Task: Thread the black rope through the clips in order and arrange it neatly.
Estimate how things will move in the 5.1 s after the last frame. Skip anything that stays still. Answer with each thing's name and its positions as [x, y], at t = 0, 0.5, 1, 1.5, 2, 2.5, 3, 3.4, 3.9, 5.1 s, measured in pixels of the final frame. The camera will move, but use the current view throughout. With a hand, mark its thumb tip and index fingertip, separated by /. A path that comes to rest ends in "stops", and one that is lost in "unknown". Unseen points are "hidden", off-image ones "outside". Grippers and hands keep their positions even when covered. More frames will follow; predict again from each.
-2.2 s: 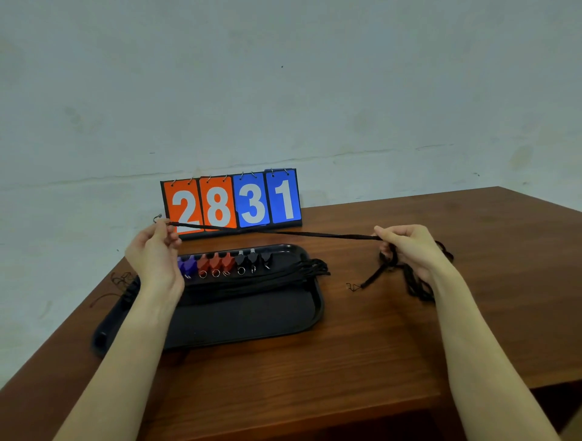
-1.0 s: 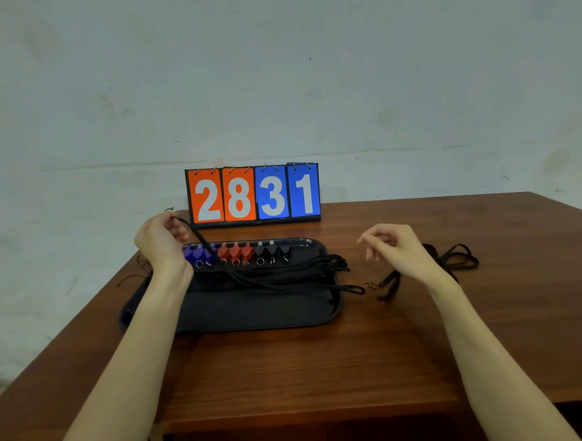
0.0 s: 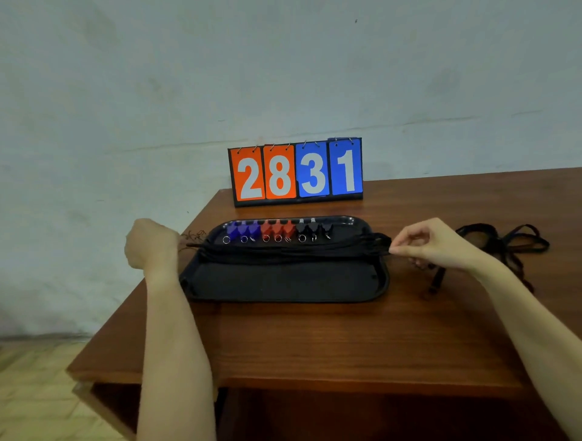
black lanyard rope: [493, 246] [493, 246] [496, 270] [498, 271] [486, 253] [421, 220] [334, 213] [303, 228] [288, 260] hidden
left hand: [174, 240]/[165, 239] [185, 247]/[175, 244] [305, 226]/[303, 219] [383, 266]/[382, 258] [372, 253]/[371, 267] [293, 206]/[301, 220] [212, 194]/[215, 197] [217, 217]/[199, 207] [201, 259]/[185, 245] [305, 226]/[303, 219]
right hand: [392, 251]/[392, 252] [388, 245]/[389, 244] [440, 268]/[432, 264] [417, 270]/[419, 267] [405, 264]/[406, 264] [428, 210]/[460, 231] [424, 216]/[431, 237] [406, 226]/[399, 229] [381, 244]/[385, 246] [446, 247]/[428, 244]

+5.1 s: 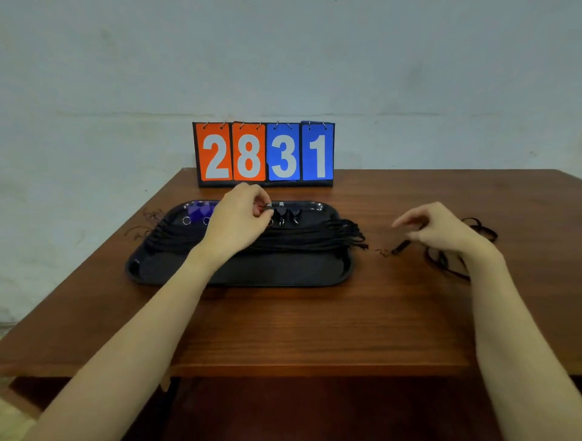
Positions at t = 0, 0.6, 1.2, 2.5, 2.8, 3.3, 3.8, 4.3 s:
black lanyard rope: [441, 257] [447, 243] [430, 242] [258, 209] [241, 245] [241, 251] hidden hidden
black lanyard rope: [475, 236] [475, 236] [475, 236] [475, 236] [475, 236] [475, 236] [475, 236] [462, 237]
left hand: [272, 209]/[271, 201] [318, 225]/[322, 216] [333, 248]/[340, 246] [170, 196]/[161, 189] [155, 233]/[141, 224] [149, 247]/[137, 229] [202, 212]/[182, 202] [276, 218]/[275, 203]
right hand: [409, 236]/[392, 232] [400, 223]/[400, 223] [361, 237]/[358, 237] [357, 223]/[353, 224] [335, 237]/[334, 236] [331, 248]/[329, 247] [353, 218]/[354, 220] [414, 233]/[433, 238]

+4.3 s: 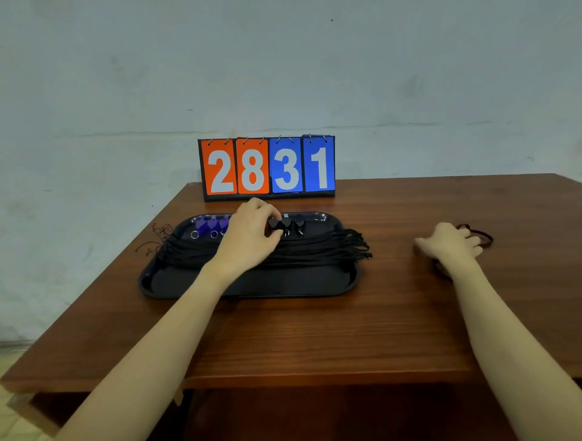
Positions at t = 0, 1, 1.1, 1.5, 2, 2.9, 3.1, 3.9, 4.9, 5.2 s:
black lanyard rope: [464, 244] [426, 251] [425, 252] [440, 265] [415, 249] [398, 238] [369, 210] [314, 197] [257, 280] [257, 284]
left hand: [282, 230]/[281, 215] [300, 237]/[304, 225] [301, 236]/[305, 224] [306, 239]/[311, 228] [322, 232]/[323, 222] [306, 222]/[312, 226] [269, 189]/[279, 184] [203, 185]/[208, 178] [158, 266]/[163, 260] [154, 267]/[163, 263]
right hand: [417, 241]/[436, 245] [417, 247]/[403, 245] [421, 254]/[404, 251] [407, 253]/[411, 259] [375, 228]/[374, 229] [358, 218]/[358, 238] [368, 211]/[370, 234] [378, 204]/[374, 213] [346, 252]/[350, 251] [342, 258]/[348, 253]

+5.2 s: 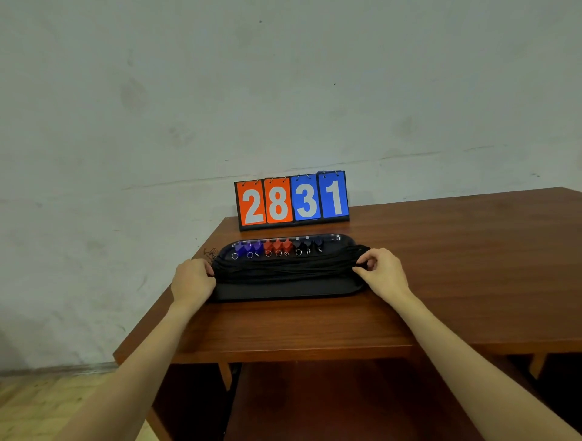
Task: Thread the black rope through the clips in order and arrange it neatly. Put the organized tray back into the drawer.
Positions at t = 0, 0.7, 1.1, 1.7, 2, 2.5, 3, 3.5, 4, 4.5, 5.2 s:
black tray with colored clips: [286, 268] [286, 268] [286, 268] [286, 268] [286, 268] [284, 265] [303, 293] [351, 356] outside outside outside
left hand: [208, 279]/[214, 276] [279, 304]/[275, 286] [280, 305]/[273, 288] [326, 294]/[317, 276] [317, 260]/[310, 247] [218, 272]/[194, 268] [201, 311]/[196, 309] [193, 435]/[191, 421] outside outside outside
right hand: [353, 266]/[357, 262] [401, 293]/[406, 285] [395, 299]/[397, 286] [387, 295]/[385, 283] [384, 259]/[384, 255] [354, 273]/[361, 272] [404, 305]/[406, 303] [554, 407]/[548, 383] outside outside outside

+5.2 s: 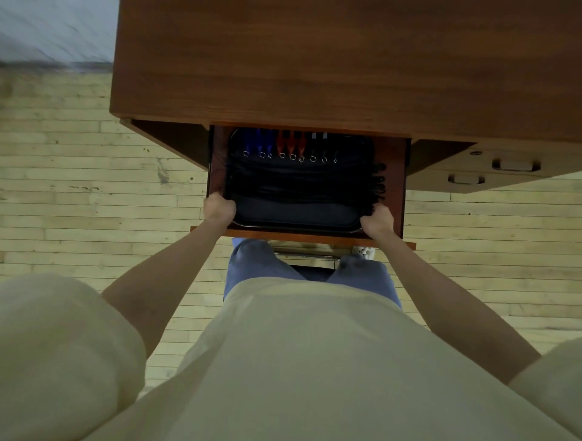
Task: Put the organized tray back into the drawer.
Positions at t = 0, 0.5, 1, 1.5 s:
black tray with colored clips: [300, 180] [300, 179] [302, 160] hidden
wooden desk drawer: [306, 186] [306, 187] [307, 170] [310, 139]
left hand: [226, 207]/[225, 203] [247, 223]/[242, 224] [252, 201]/[246, 197] [257, 148]/[253, 142]
right hand: [367, 223]/[366, 215] [347, 239]/[351, 244] [350, 205]/[352, 205] [369, 137]/[362, 139]

